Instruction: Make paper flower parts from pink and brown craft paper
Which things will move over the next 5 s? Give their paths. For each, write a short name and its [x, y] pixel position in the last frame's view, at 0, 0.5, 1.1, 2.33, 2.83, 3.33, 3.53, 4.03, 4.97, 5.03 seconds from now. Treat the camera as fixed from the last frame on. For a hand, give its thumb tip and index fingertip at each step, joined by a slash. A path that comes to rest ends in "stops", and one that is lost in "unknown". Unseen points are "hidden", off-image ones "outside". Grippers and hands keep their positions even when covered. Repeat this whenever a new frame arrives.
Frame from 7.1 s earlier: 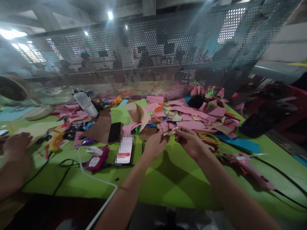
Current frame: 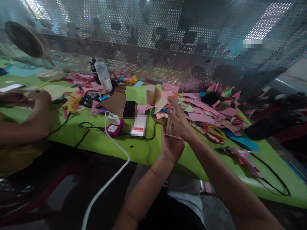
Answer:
small tan rolled paper strip: [173, 137] hidden hidden hidden [179, 137] [182, 142] [184, 143] [181, 139] [182, 132] [183, 132]
right hand: [167, 110]/[165, 97] [153, 132]/[154, 113] [160, 118]/[162, 105] [161, 125]/[162, 109] [175, 118]/[171, 107] [173, 133]/[170, 135] [175, 135]/[176, 136] [179, 133]/[176, 132] [184, 133]/[186, 133] [184, 132]/[187, 133]

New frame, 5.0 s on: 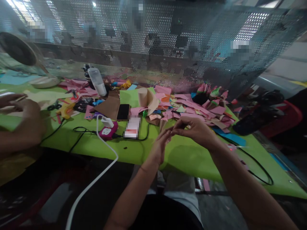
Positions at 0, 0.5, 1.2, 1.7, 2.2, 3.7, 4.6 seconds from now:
left hand: [171, 130]/[174, 128] [174, 133]/[180, 134] [175, 133]/[177, 137] [176, 134]/[178, 139] [176, 133]/[178, 138] [174, 133]/[176, 137] [172, 133]/[173, 136]
right hand: [171, 131]/[175, 132] [173, 131]/[177, 132] [174, 132]/[173, 128] [175, 130]/[175, 129] [175, 132]/[176, 131] [177, 132]/[177, 133] [174, 132]/[174, 133]

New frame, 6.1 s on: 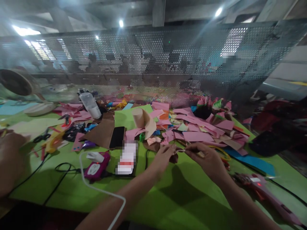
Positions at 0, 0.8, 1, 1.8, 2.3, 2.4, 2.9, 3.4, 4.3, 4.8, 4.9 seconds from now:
left hand: [179, 144]/[179, 151] [181, 152]/[178, 156] [180, 151]/[178, 155] [180, 153]/[178, 156] [180, 154]/[178, 157] [180, 154]/[178, 157] [179, 154]/[180, 156] [179, 152]/[179, 157] stops
right hand: [184, 150]/[185, 151] [181, 154]/[182, 156] [181, 154]/[179, 153] [181, 156]/[180, 156] [182, 156]/[182, 159] [182, 156]/[182, 158] [182, 154]/[182, 157] [181, 155]/[181, 156] [181, 156]/[180, 156] stops

